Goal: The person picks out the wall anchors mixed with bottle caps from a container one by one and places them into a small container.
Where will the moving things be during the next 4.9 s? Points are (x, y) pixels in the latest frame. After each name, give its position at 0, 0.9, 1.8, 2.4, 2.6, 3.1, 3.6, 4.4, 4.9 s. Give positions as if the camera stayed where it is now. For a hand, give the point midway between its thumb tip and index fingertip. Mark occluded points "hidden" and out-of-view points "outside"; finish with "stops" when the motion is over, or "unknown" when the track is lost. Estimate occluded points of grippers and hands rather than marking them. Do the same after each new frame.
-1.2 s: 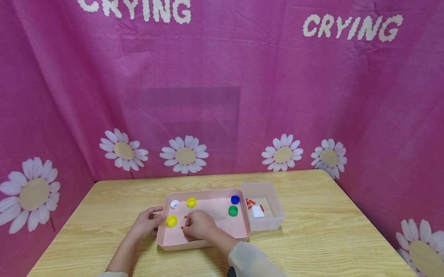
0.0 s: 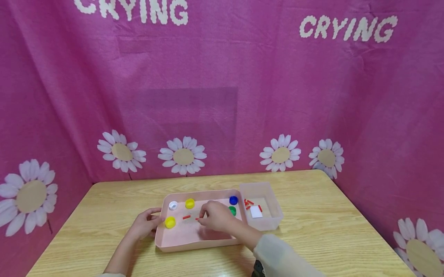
red wall anchor: (198, 219) (217, 212) (245, 203) (250, 201) (249, 202) (249, 208) (249, 215) stops
right hand: (204, 217) (222, 210) (246, 202) (253, 200) (254, 200) (250, 196) (233, 195) (206, 208) (196, 212)

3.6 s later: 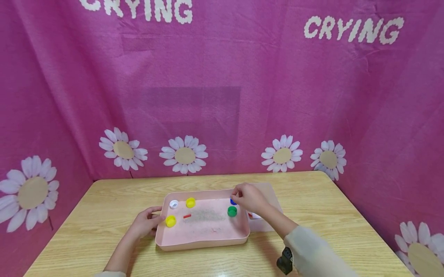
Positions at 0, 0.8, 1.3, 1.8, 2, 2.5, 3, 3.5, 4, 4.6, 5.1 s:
red wall anchor: (187, 216) (187, 216) (187, 216) (187, 216) (187, 216) (186, 219) (188, 217) (195, 214) (201, 212) (211, 210) (220, 207)
right hand: (234, 195) (207, 208) (197, 211) (193, 212) (192, 213) (193, 216) (195, 215) (201, 212) (208, 210) (217, 208) (225, 206)

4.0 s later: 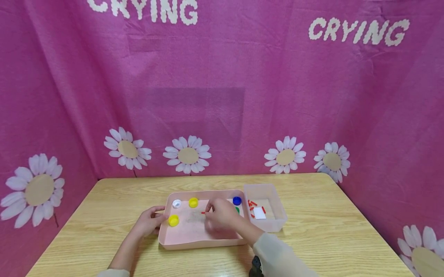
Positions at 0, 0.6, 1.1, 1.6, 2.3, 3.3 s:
red wall anchor: (204, 212) (214, 210) (222, 207) (231, 206) (248, 202) (255, 205)
right hand: (211, 211) (220, 208) (228, 207) (235, 205) (252, 201) (259, 205)

